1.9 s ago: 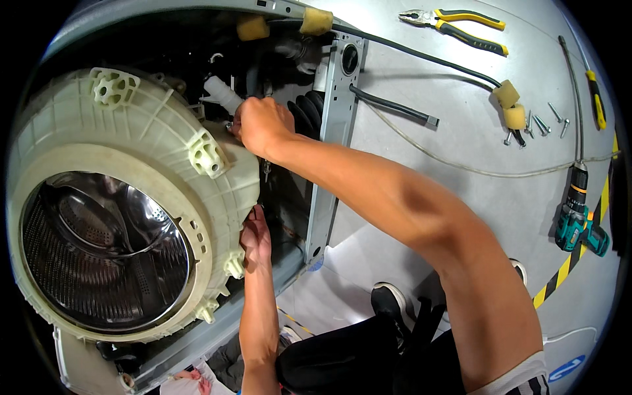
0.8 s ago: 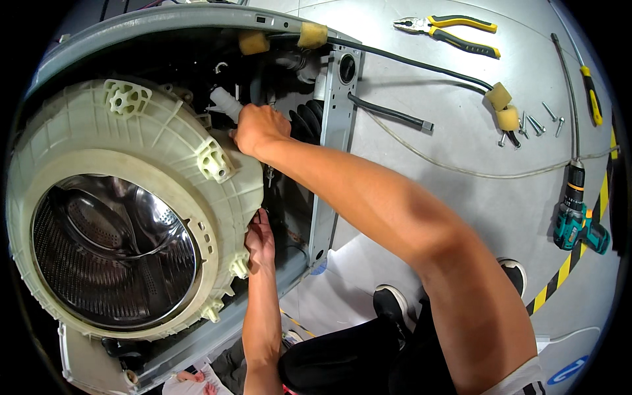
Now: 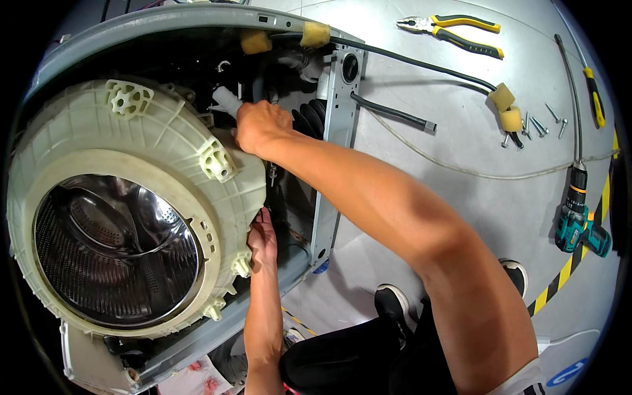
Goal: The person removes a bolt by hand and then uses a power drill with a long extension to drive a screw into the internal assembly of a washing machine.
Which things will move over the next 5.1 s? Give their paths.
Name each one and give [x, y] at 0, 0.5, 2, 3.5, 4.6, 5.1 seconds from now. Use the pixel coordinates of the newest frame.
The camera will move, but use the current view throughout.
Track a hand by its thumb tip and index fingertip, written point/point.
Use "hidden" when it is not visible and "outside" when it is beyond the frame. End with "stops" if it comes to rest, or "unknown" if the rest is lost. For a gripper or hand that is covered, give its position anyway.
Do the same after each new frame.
left hand: [241, 214]/[244, 204] [243, 213]/[246, 204] [242, 213]/[244, 204] [243, 211]/[246, 203] [254, 202]/[258, 193] [319, 235]/[314, 220]
right hand: [236, 135]/[247, 123] [236, 133]/[251, 123] [241, 135]/[252, 126] [240, 135]/[247, 127] [583, 245]/[592, 205] [584, 235]/[592, 208]

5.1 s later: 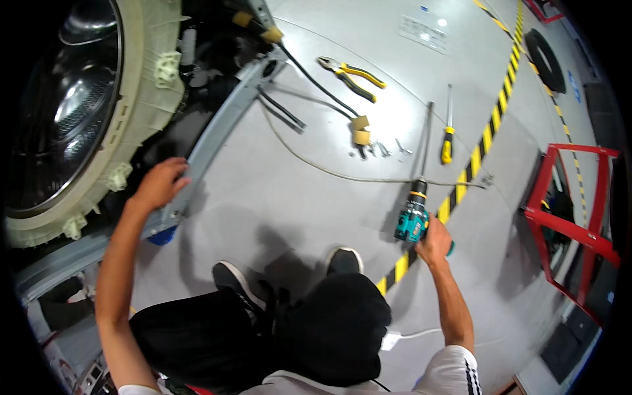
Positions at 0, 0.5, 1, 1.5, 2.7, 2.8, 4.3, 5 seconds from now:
teal cordless drill with long extension: [414, 214] [485, 243] [455, 254] [440, 274] [415, 274] [414, 273] hidden hidden
left hand: [186, 182]/[185, 169] [343, 190]/[345, 170] [444, 187]/[454, 175] [426, 253]/[449, 202] [402, 250]/[426, 182] [402, 248]/[424, 181] unknown
right hand: [421, 237]/[429, 215] [438, 264]/[446, 229] [399, 278]/[405, 225] [382, 281]/[389, 245] [362, 310]/[371, 258] [362, 309]/[371, 255] unknown

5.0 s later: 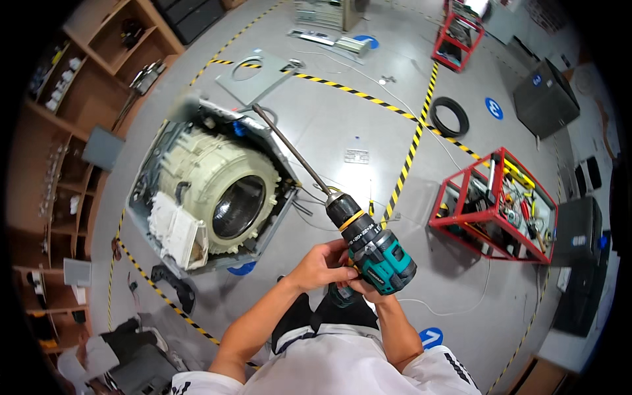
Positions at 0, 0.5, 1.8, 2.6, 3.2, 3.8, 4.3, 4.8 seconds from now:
teal cordless drill with long extension: [369, 245] [357, 243] [371, 275] [363, 280] [363, 278] [351, 282] [353, 278] [335, 269]
left hand: [354, 271]/[361, 243] [346, 277]/[349, 252] [350, 308]/[358, 280] [344, 308]/[352, 282] [346, 309]/[353, 286] [331, 309]/[345, 263] [330, 312]/[342, 259] [323, 295]/[325, 255]
right hand: [343, 278]/[342, 264] [338, 286]/[337, 277] [343, 308]/[343, 297] [337, 310]/[333, 294] [338, 308]/[336, 296] [329, 317]/[323, 291] [331, 299]/[329, 284] [326, 294]/[321, 282]

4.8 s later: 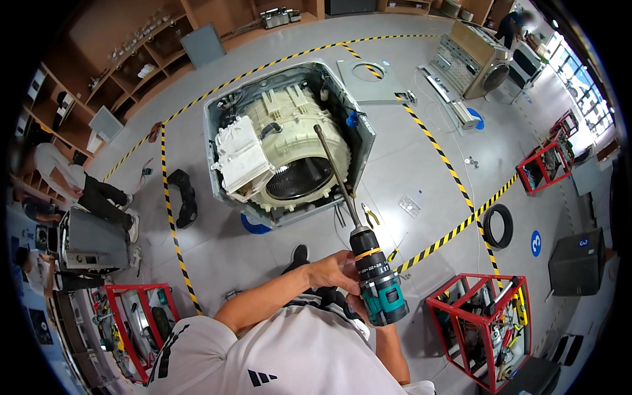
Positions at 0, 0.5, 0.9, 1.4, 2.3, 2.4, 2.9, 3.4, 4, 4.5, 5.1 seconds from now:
teal cordless drill with long extension: [376, 280] [376, 232] [373, 205] [369, 192] [361, 201] [362, 200] [360, 200] [358, 202] stops
left hand: [359, 294]/[379, 265] [353, 231]/[375, 216] [346, 196]/[370, 188] [350, 189]/[364, 189] [353, 200]/[351, 199] [355, 198]/[352, 198] [351, 198]/[350, 197] [350, 199]/[350, 201] stops
right hand: [350, 296]/[354, 285] [354, 251]/[352, 240] [355, 229]/[353, 207] [346, 217]/[348, 208] [341, 214]/[343, 207] [342, 212]/[344, 207] [339, 212]/[341, 207] [338, 211]/[339, 208] [340, 221]/[338, 217] stops

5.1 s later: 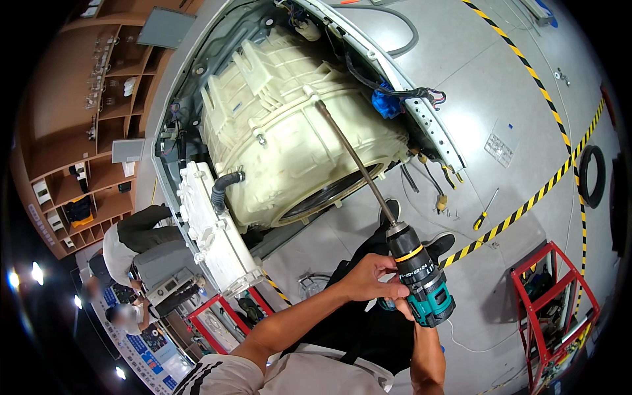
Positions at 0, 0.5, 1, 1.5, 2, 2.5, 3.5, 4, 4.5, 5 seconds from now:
teal cordless drill with long extension: [419, 277] [418, 277] [419, 275] [419, 277] [419, 276] [415, 277] [379, 312] [373, 313] stops
left hand: [399, 295]/[410, 276] [399, 297]/[411, 271] [397, 300]/[413, 271] [403, 297]/[413, 277] [404, 297]/[411, 279] [400, 297]/[407, 282] [359, 333]/[381, 303] [354, 333]/[377, 304] [352, 332]/[372, 306] [349, 336]/[370, 309]
right hand: [391, 296]/[391, 287] [391, 292]/[393, 287] [392, 290]/[394, 284] [391, 295]/[395, 287] [396, 286]/[395, 285] [391, 291]/[393, 285] [373, 313]/[378, 307] [366, 316]/[372, 308] [364, 314]/[368, 307] [357, 320]/[360, 309]

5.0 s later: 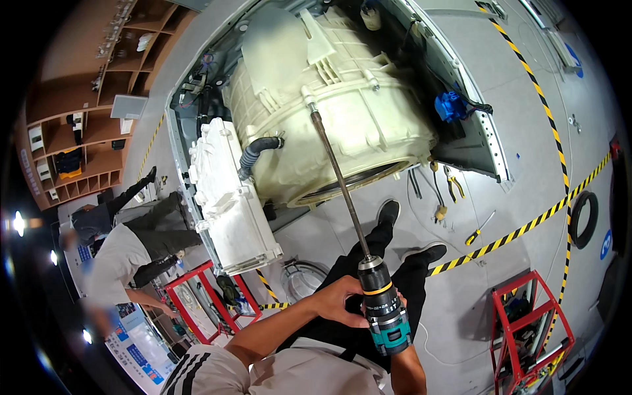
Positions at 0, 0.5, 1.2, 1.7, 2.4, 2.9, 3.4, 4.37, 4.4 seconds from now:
teal cordless drill with long extension: [382, 308] [383, 306] [380, 305] [379, 302] [376, 299] [381, 311] [397, 316] [414, 356] [413, 355]
left hand: [366, 327]/[389, 301] [364, 324]/[387, 299] [362, 322]/[387, 296] [363, 318]/[386, 292] [352, 319]/[386, 289] [362, 325]/[395, 298] [374, 331]/[403, 306] [401, 367]/[412, 355] [401, 367]/[413, 355]
right hand: [364, 313]/[368, 302] [367, 309]/[371, 299] [367, 307]/[372, 300] [365, 306]/[371, 296] [375, 291]/[376, 282] [381, 299]/[383, 291] [386, 309]/[392, 302] [387, 359]/[398, 352] [384, 362]/[395, 354]

